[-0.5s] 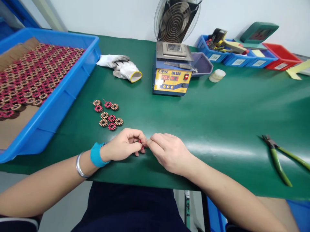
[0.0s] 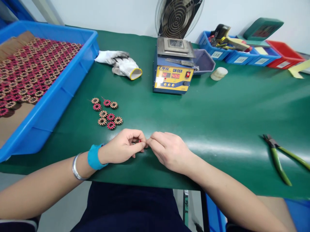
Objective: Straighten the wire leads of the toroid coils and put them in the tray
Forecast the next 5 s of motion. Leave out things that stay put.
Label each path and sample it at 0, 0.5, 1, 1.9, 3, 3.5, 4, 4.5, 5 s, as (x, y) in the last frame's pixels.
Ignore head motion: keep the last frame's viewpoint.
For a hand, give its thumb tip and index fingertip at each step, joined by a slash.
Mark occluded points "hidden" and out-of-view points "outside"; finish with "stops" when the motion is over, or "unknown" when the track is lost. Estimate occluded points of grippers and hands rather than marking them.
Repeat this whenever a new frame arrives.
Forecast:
red wire-wound toroid coil: (142, 144) (137, 143) (139, 136) (137, 138) (135, 144) (135, 142) (137, 143) (133, 145) (133, 141)
left hand: (147, 147)/(143, 149) (144, 146)/(141, 150) (144, 133)/(140, 137) (142, 132)/(140, 135) (142, 142)/(140, 148) (142, 142)/(139, 146) (144, 145)/(139, 148) (141, 146)/(138, 151) (141, 142)/(137, 147)
right hand: (151, 144)/(149, 147) (148, 143)/(148, 147) (149, 134)/(143, 131) (148, 136)/(140, 132) (146, 140)/(146, 146) (147, 143)/(143, 143) (146, 142)/(145, 141) (144, 142)/(146, 148) (145, 143)/(143, 145)

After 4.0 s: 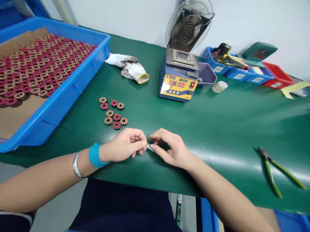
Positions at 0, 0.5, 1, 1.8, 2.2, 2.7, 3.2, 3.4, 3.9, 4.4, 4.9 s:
red wire-wound toroid coil: (142, 144) (138, 146) (139, 142) (138, 147) (136, 142) (139, 142) (139, 134) (142, 135) (145, 132) stops
left hand: (149, 146)/(144, 149) (146, 147)/(143, 151) (146, 143)/(142, 148) (145, 144)/(141, 150) (145, 144)/(141, 149) (148, 144)/(144, 146) (139, 130)/(147, 126) (144, 135)/(149, 127) (149, 133)/(147, 123) (148, 131)/(146, 120) (149, 136)/(147, 120)
right hand: (151, 144)/(149, 143) (149, 144)/(150, 150) (150, 145)/(148, 147) (148, 142)/(151, 149) (149, 143)/(148, 147) (152, 141)/(151, 147) (149, 138)/(149, 132) (149, 136)/(146, 136) (158, 124)/(161, 138) (161, 125)/(162, 130) (150, 137)/(154, 144)

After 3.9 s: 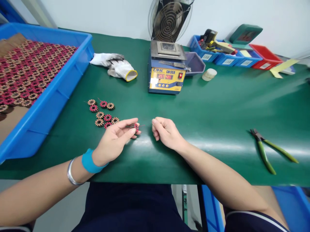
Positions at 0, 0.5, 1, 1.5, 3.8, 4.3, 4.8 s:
red wire-wound toroid coil: (137, 129) (137, 127) (137, 129) (140, 133) (263, 176) hidden hidden
left hand: (140, 129)/(139, 120) (139, 127)/(137, 117) (141, 132)/(138, 117) (144, 138)/(141, 121) unknown
right hand: (149, 119)/(154, 133) (150, 120)/(154, 125) (142, 133)/(147, 140) (147, 127)/(147, 130) (274, 174)/(275, 175) unknown

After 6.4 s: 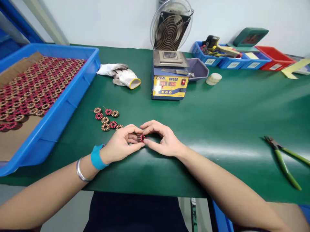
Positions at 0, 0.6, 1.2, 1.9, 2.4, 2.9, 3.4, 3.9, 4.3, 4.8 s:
left hand: (146, 144)/(146, 135) (146, 148)/(145, 140) (146, 145)/(144, 136) (145, 143)/(142, 136) (144, 144)/(144, 136) (143, 144)/(144, 142) (143, 141)/(145, 131) (143, 139)/(144, 128) (143, 139)/(143, 130) (144, 141)/(143, 132)
right hand: (145, 141)/(144, 138) (147, 137)/(151, 140) (145, 139)/(147, 141) (144, 137)/(147, 142) (152, 131)/(155, 135) (146, 142)/(150, 144) (144, 138)/(146, 140) (146, 134)/(147, 136) (145, 135)/(147, 137) (148, 138)/(148, 135)

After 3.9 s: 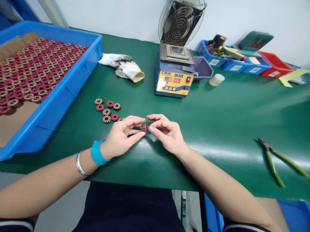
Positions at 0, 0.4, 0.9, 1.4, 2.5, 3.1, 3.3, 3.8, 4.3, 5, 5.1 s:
left hand: (146, 133)/(147, 123) (145, 133)/(147, 124) (146, 135)/(146, 126) (148, 136)/(147, 129) (146, 134)/(146, 126) (145, 134)/(147, 123) (144, 133)/(145, 124) (146, 136)/(147, 129) (146, 136)/(146, 129) (147, 136)/(144, 127) (147, 137)/(144, 131)
right hand: (150, 128)/(150, 130) (149, 129)/(150, 132) (152, 132)/(152, 129) (148, 129)/(149, 134) (159, 118)/(158, 126) (148, 133)/(149, 135) (148, 136)/(149, 139) (149, 130)/(149, 133) (149, 129)/(150, 134) (152, 133)/(146, 133) (151, 134)/(146, 136)

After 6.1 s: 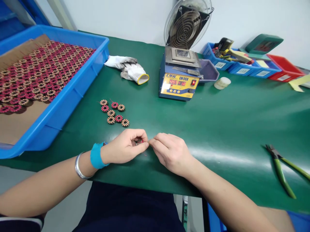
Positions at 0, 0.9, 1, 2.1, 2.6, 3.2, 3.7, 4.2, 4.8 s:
red wire-wound toroid coil: (140, 141) (138, 139) (138, 140) (143, 135) (141, 138) (141, 141) (141, 142) (138, 144) (137, 143)
left hand: (149, 145)/(144, 148) (146, 141)/(144, 145) (146, 141)/(144, 145) (145, 132)/(143, 137) (145, 133)/(143, 137) (146, 136)/(143, 140) (146, 136)/(143, 140) (145, 143)/(143, 149) (145, 142)/(142, 149)
right hand: (153, 143)/(151, 147) (154, 138)/(152, 140) (151, 140)/(149, 143) (149, 138)/(143, 134) (148, 139)/(142, 135) (149, 141)/(143, 138) (149, 142)/(144, 141) (148, 140)/(148, 147) (148, 141)/(148, 146)

